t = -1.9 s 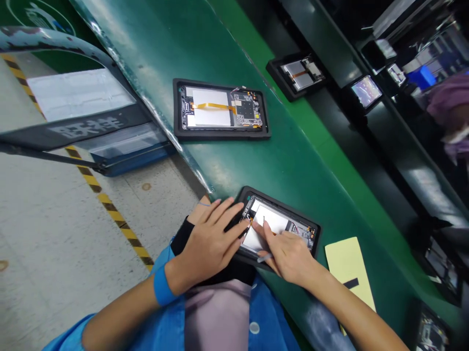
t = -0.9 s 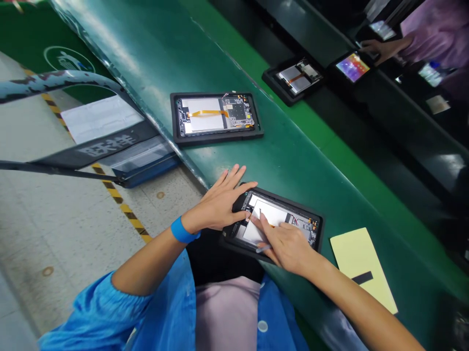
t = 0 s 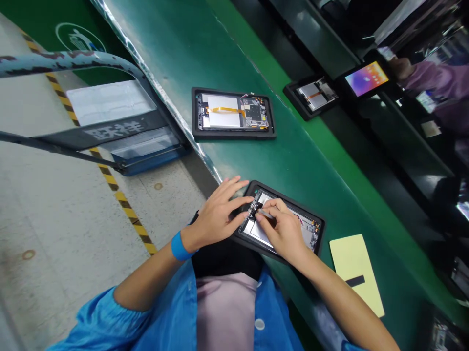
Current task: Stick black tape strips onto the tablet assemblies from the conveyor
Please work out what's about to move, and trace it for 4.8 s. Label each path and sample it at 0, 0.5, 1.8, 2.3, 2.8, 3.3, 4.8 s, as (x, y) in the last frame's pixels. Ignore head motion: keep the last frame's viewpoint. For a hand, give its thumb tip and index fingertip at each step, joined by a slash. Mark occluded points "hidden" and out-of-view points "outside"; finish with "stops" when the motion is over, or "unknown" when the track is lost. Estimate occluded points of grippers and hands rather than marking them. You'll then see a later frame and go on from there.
open tablet assembly in black frame: (280, 223) (281, 223) (273, 224) (294, 212) (393, 198) (422, 218) (422, 218)
open tablet assembly in black frame: (313, 96) (313, 96) (313, 96) (313, 96) (313, 96) (374, 110) (308, 198)
small gray pry tool: (265, 212) (266, 211) (282, 263) (308, 249) hidden hidden hidden
left hand: (245, 212)/(254, 201) (246, 230)/(254, 219) (233, 203)/(248, 183) (246, 186)/(254, 175) (252, 186)/(259, 175) (250, 185)/(259, 174) unknown
right hand: (259, 215)/(258, 218) (261, 211)/(259, 215) (285, 261)/(283, 258) (318, 245)/(313, 245) (378, 208)/(383, 201) (324, 147)/(328, 141) (292, 214)/(298, 206)

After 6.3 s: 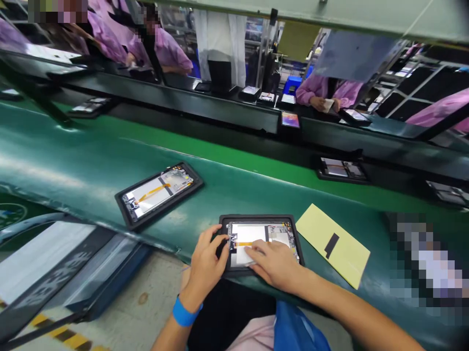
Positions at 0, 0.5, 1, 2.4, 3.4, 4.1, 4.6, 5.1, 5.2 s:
left hand: (225, 243)/(228, 238) (231, 242)/(231, 240) (228, 242)/(230, 238) (234, 262)/(239, 246) (233, 263)/(237, 248) (235, 264)/(239, 247) stops
right hand: (251, 264)/(246, 250) (243, 262)/(241, 241) (243, 262)/(241, 242) (243, 266)/(240, 245) (244, 271)/(239, 248) (246, 263)/(240, 246) (246, 254)/(238, 247) (240, 241)/(244, 242) (241, 241)/(245, 243)

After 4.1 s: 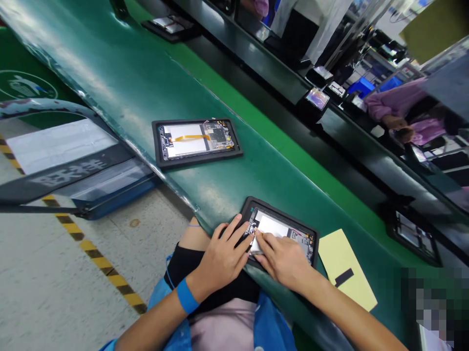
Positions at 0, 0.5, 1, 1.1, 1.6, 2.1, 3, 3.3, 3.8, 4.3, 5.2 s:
small gray pry tool: hidden hidden hidden hidden hidden hidden (268, 242) (266, 245) (266, 257) (268, 253) (260, 232)
left hand: (247, 250)/(256, 236) (250, 250)/(258, 234) (248, 250)/(259, 233) (248, 250)/(258, 234) (249, 249)/(256, 234) (248, 248)/(255, 234) (251, 247)/(261, 262) (257, 249)/(259, 268) (257, 250)/(257, 268) (259, 255)/(266, 269) (236, 247)/(247, 239)
right hand: (257, 254)/(254, 234) (264, 247)/(254, 234) (259, 230)/(262, 233) (260, 230)/(262, 234) (266, 225)/(269, 229) (272, 229)/(274, 235) (261, 248)/(256, 242) (259, 248)/(258, 251) (269, 252)/(263, 251) (271, 247)/(266, 249) (258, 235)/(255, 235)

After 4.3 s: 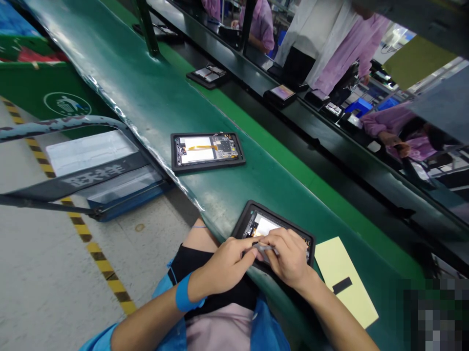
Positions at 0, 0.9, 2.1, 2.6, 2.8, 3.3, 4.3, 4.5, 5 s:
open tablet assembly in black frame: (274, 241) (274, 240) (274, 239) (274, 239) (275, 233) (286, 189) (340, 155) stops
open tablet assembly in black frame: (207, 151) (207, 151) (207, 151) (207, 151) (207, 151) (207, 151) (207, 151) (208, 149) (223, 173)
small gray pry tool: (264, 248) (259, 233) (278, 235) (275, 280) (272, 273) (272, 234) (272, 185) (273, 185) (280, 184)
left hand: (256, 250)/(262, 264) (236, 244)/(246, 238) (249, 249)/(257, 232) (238, 231)/(244, 213) (225, 224)/(231, 211) (213, 220)/(219, 211) (208, 184)/(208, 175) (210, 168)/(209, 165) (222, 194)/(223, 194)
right hand: (266, 242)/(263, 244) (256, 235)/(254, 236) (274, 235)/(273, 232) (275, 278)/(273, 271) (274, 268)/(270, 264) (277, 211)/(280, 206) (274, 186)/(272, 183) (274, 186)/(272, 182) (278, 184)/(275, 182)

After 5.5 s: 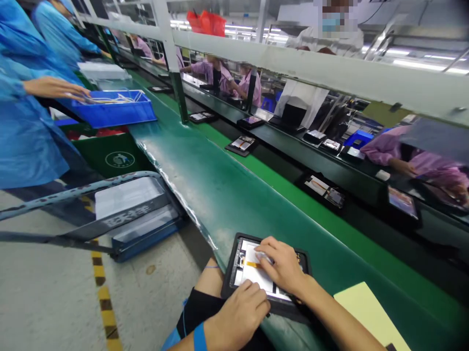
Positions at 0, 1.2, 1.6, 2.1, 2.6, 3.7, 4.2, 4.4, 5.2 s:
left hand: (265, 307)/(264, 314) (237, 270)/(244, 263) (244, 287)/(249, 266) (241, 283)/(248, 267) stops
right hand: (262, 254)/(255, 253) (251, 283)/(249, 265) (254, 284)/(249, 267) (250, 284)/(249, 266) (248, 287)/(249, 265) (245, 293)/(247, 267) (248, 299)/(250, 275) (250, 294)/(246, 268) (251, 286)/(246, 269)

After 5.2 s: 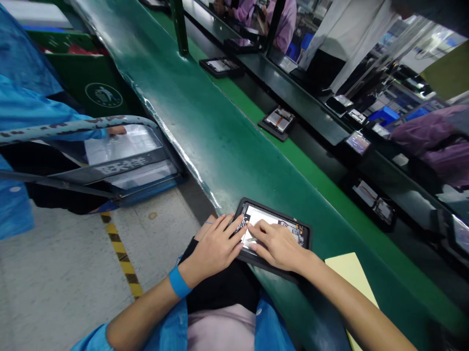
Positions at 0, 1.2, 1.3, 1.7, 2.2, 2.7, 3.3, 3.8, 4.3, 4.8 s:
small gray pry tool: hidden hidden hidden hidden (251, 235) (247, 249) hidden hidden hidden hidden
left hand: (241, 242)/(249, 228) (240, 242)/(248, 228) (241, 242)/(247, 229) (240, 243)/(248, 230) (240, 240)/(244, 244) (251, 254)/(245, 260) (240, 234)/(243, 216) (233, 240)/(241, 230) (240, 245)/(248, 228) (242, 246)/(249, 225)
right hand: (251, 245)/(247, 230) (251, 225)/(251, 225) (251, 224)/(251, 224) (255, 221)/(256, 222) (241, 238)/(236, 230) (247, 244)/(243, 244) (263, 226)/(259, 230) (250, 225)/(249, 227) (250, 223)/(250, 225) (260, 215)/(261, 204)

